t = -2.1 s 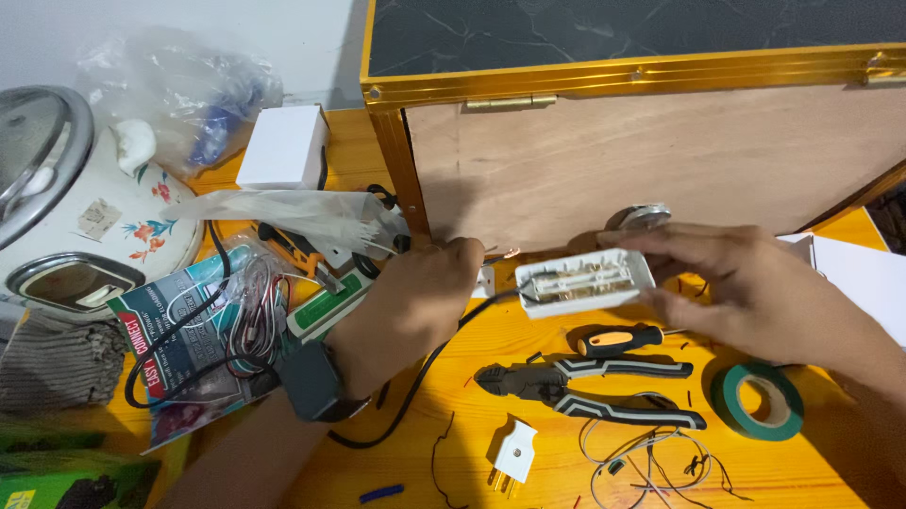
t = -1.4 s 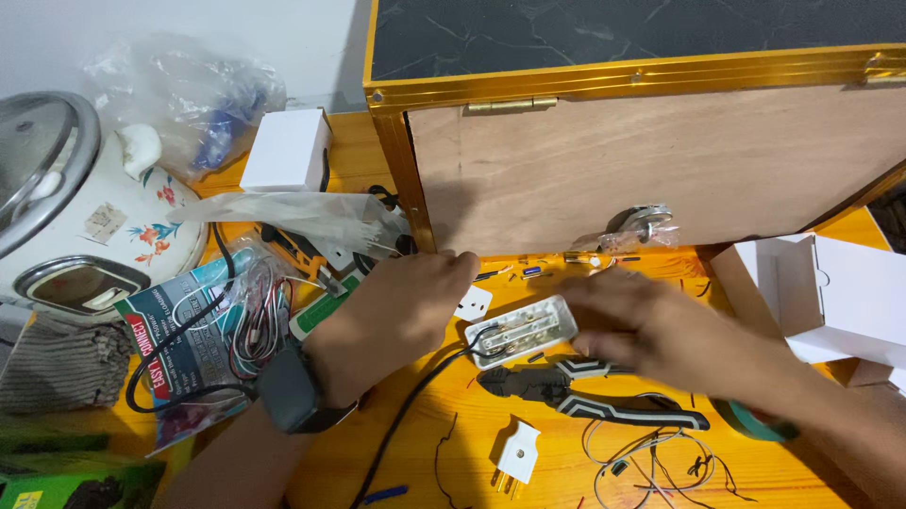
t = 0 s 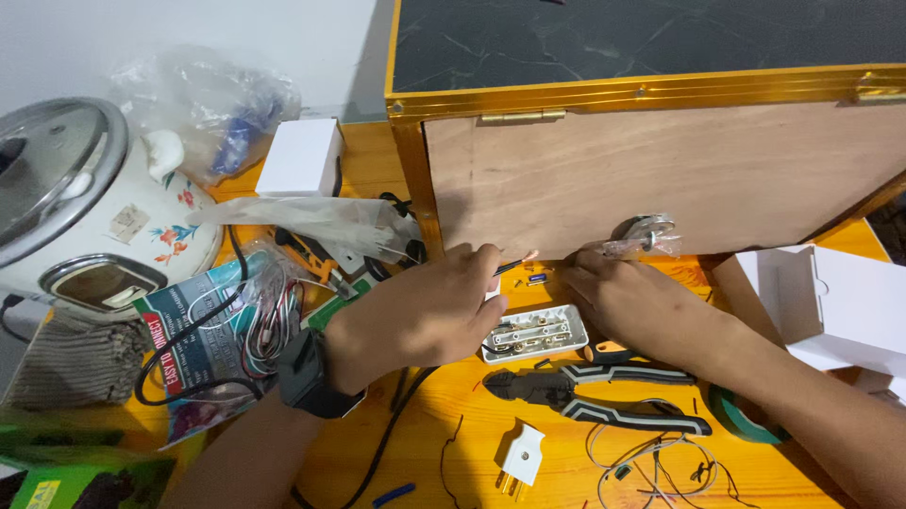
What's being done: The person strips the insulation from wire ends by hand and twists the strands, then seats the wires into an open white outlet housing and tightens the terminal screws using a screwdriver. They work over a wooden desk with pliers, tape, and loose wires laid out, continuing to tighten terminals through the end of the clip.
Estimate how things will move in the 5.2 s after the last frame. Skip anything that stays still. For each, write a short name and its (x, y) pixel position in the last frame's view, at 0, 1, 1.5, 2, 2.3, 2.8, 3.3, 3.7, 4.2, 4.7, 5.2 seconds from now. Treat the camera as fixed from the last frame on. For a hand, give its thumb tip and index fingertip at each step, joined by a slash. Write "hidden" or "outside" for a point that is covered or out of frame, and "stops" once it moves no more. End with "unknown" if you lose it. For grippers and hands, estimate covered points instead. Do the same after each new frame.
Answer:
long black cable with stripped ends: (510, 264) (539, 280) (557, 284) (561, 278) (563, 278) (568, 278) (562, 268) (573, 282) (551, 264) (544, 265) (553, 275)
short black wire piece: hidden (477, 392) (505, 385) (525, 385) (537, 385) (549, 385) (529, 378) (480, 406) (514, 364) (509, 365) (518, 368)
left hand: (495, 311)/(487, 277) (550, 295)/(551, 285) (565, 293)/(565, 295) (563, 285)/(570, 294) (562, 285)/(573, 291) (566, 286)/(583, 285) (560, 275)/(574, 284) (569, 295)/(572, 307) (551, 274)/(557, 271) (555, 278)/(556, 272) (556, 282)/(518, 288)
right hand: (578, 305)/(562, 277) (605, 292)/(581, 296) (600, 278)/(578, 275) (603, 281)/(579, 278) (602, 278)/(579, 280) (606, 282)/(590, 288) (606, 292)/(586, 281) (610, 284)/(600, 276) (618, 268)/(610, 252) (614, 278)/(602, 267) (607, 280)/(597, 272)

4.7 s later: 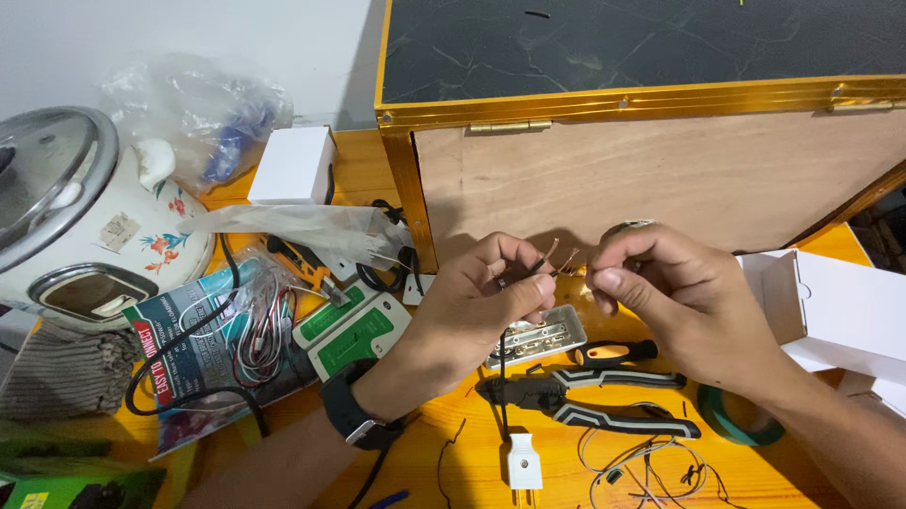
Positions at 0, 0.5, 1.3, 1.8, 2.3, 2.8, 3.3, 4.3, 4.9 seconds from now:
long black cable with stripped ends: (535, 269) (544, 278) (529, 290) (508, 294) (502, 293) (501, 294) (540, 308) (530, 290) (524, 288)
left hand: (546, 282)/(547, 276) (548, 285)/(510, 291) (556, 294)/(514, 294) (563, 310)/(514, 295) (562, 311)/(502, 294) (563, 313)/(501, 296) (571, 322)/(554, 308) (561, 300)/(543, 287) (555, 300)/(551, 307)
right hand: (604, 281)/(592, 270) (597, 283)/(588, 275) (593, 292)/(588, 249) (591, 306)/(583, 299) (581, 325)/(575, 292) (592, 332)/(577, 298) (601, 315)/(599, 333) (576, 284)/(582, 313) (584, 304)/(576, 313)

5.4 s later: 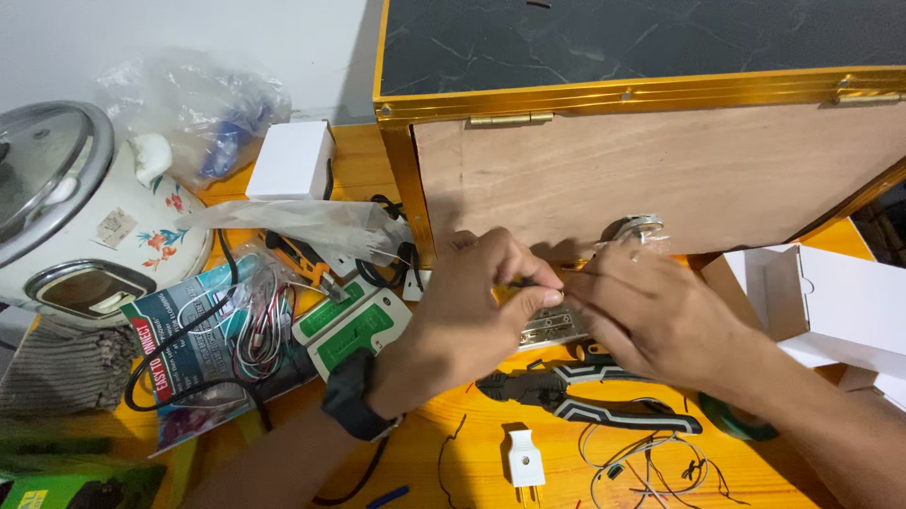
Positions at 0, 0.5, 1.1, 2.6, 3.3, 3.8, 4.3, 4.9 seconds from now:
long black cable with stripped ends: (521, 284) (510, 272) (521, 269) (555, 301) (551, 298) (546, 281) (552, 278) (564, 279)
short black wire piece: hidden (430, 389) (432, 390) (510, 402) (510, 408) (509, 394) stops
left hand: (559, 291)/(511, 283) (535, 279)/(508, 251) (518, 279)/(521, 259) (564, 320)/(571, 271) (579, 313)/(572, 287) (571, 295)/(569, 279) (555, 298)/(554, 281) (563, 291)/(564, 272)
right hand: (581, 314)/(572, 288) (578, 321)/(567, 284) (592, 300)/(567, 271) (592, 293)/(578, 282) (591, 295)/(579, 291) (585, 307)/(582, 298) (593, 279)/(586, 280) (597, 279)/(589, 265)

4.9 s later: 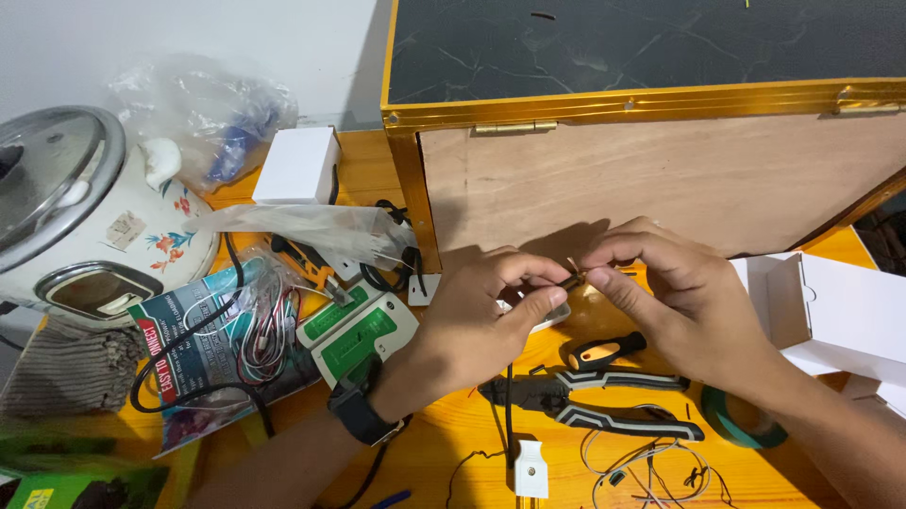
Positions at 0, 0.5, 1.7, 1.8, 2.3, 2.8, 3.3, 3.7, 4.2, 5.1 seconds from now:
long black cable with stripped ends: (563, 283) (545, 277) (546, 280) (553, 286) (565, 281) (573, 294) (575, 297) (574, 297) (580, 300) hidden
short black wire piece: (508, 399) (518, 371) hidden hidden hidden hidden hidden hidden hidden (527, 362)
short black wire piece: hidden (537, 340) (539, 324) (548, 323) (555, 329) (549, 345) (547, 350) (545, 349) (546, 356) (552, 364)
left hand: (563, 296)/(564, 276) (556, 282)/(557, 264) (549, 289)/(551, 271) (555, 300)/(569, 293) (565, 300)/(571, 289) (575, 310)/(570, 290) (572, 317)/(569, 295) (573, 316)/(570, 295) (578, 318)/(574, 295) (560, 309)/(577, 315)
right hand: (597, 284)/(589, 270) (620, 261)/(610, 250) (605, 284)/(590, 276) (604, 290)/(588, 278) (607, 286)/(594, 272) (600, 298)/(588, 281) (598, 300)/(592, 282) (598, 300)/(593, 283) (606, 310)/(602, 294) (590, 356)/(572, 315)

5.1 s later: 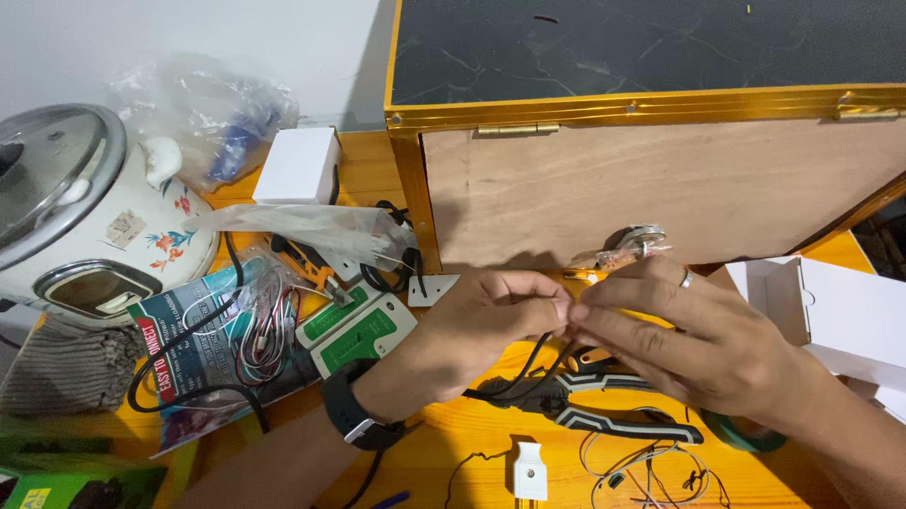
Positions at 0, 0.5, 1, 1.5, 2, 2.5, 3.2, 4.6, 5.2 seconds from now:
long black cable with stripped ends: hidden hidden (548, 296) (550, 291) (551, 287) (553, 292) (555, 297) (545, 302) (518, 269)
short black wire piece: (529, 362) hidden hidden hidden hidden hidden hidden hidden (438, 393)
short black wire piece: (555, 365) (572, 359) hidden hidden hidden hidden hidden hidden (450, 390)
left hand: (563, 310)/(580, 316) (585, 330)/(575, 316) (561, 303)/(556, 294) (584, 327)/(572, 307) (555, 288)/(553, 288) (556, 320)/(571, 285) (554, 302)/(552, 298) (563, 311)/(542, 292) (538, 277)/(536, 267)
right hand: (593, 356)/(576, 315) (598, 328)/(611, 320) (590, 329)/(588, 297) (592, 314)/(594, 315) (590, 310)/(588, 280) (587, 303)/(578, 311) (579, 312)/(581, 291) (583, 307)/(587, 297) (612, 379)/(611, 359)

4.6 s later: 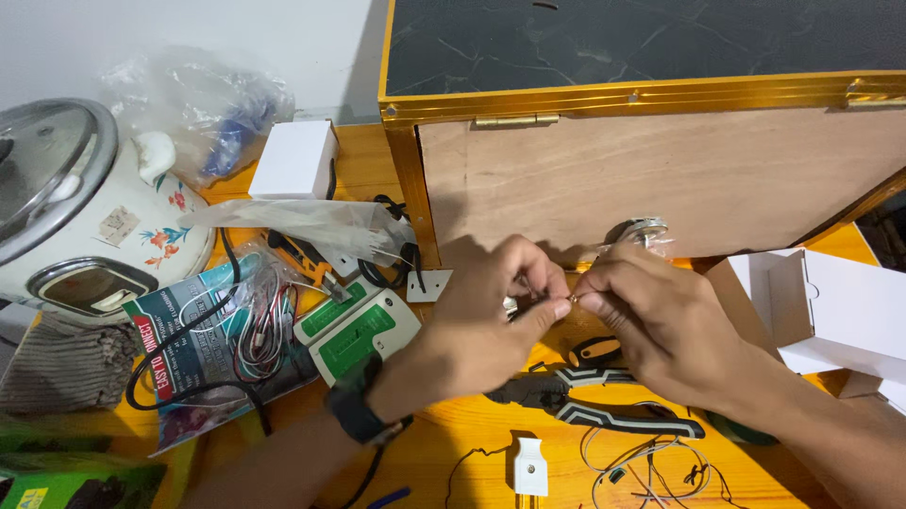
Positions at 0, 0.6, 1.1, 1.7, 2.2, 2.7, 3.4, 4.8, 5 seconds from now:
black and grey pliers: (575, 394) (575, 394) (565, 394) (619, 276) (576, 287) (574, 287) (569, 287) stops
long black cable with stripped ends: (545, 298) (518, 266) (507, 267) (487, 258) (488, 264) (484, 267) (488, 266) (484, 266) (492, 268)
short black wire piece: hidden (438, 391) (472, 399) (456, 407) (462, 404) (461, 406) (461, 406) (442, 407) (423, 409)
short black wire piece: hidden (449, 388) (478, 388) (464, 395) (470, 395) (470, 396) (470, 396) (450, 398) (431, 402)
left hand: (564, 307)/(542, 289) (538, 273)/(536, 263) (532, 279)/(529, 267) (507, 265)/(502, 256) (508, 269)/(497, 263) (509, 270)/(498, 264) (508, 268)/(501, 267) (499, 266)/(511, 267) (506, 273)/(511, 272)
right hand: (584, 304)/(588, 294) (614, 376)/(613, 356) (624, 431)/(607, 371) (639, 343)/(667, 332) (601, 338)/(602, 322) (593, 335)/(603, 314) (592, 335)/(602, 317) (592, 328)/(585, 299) (590, 330)/(587, 304)

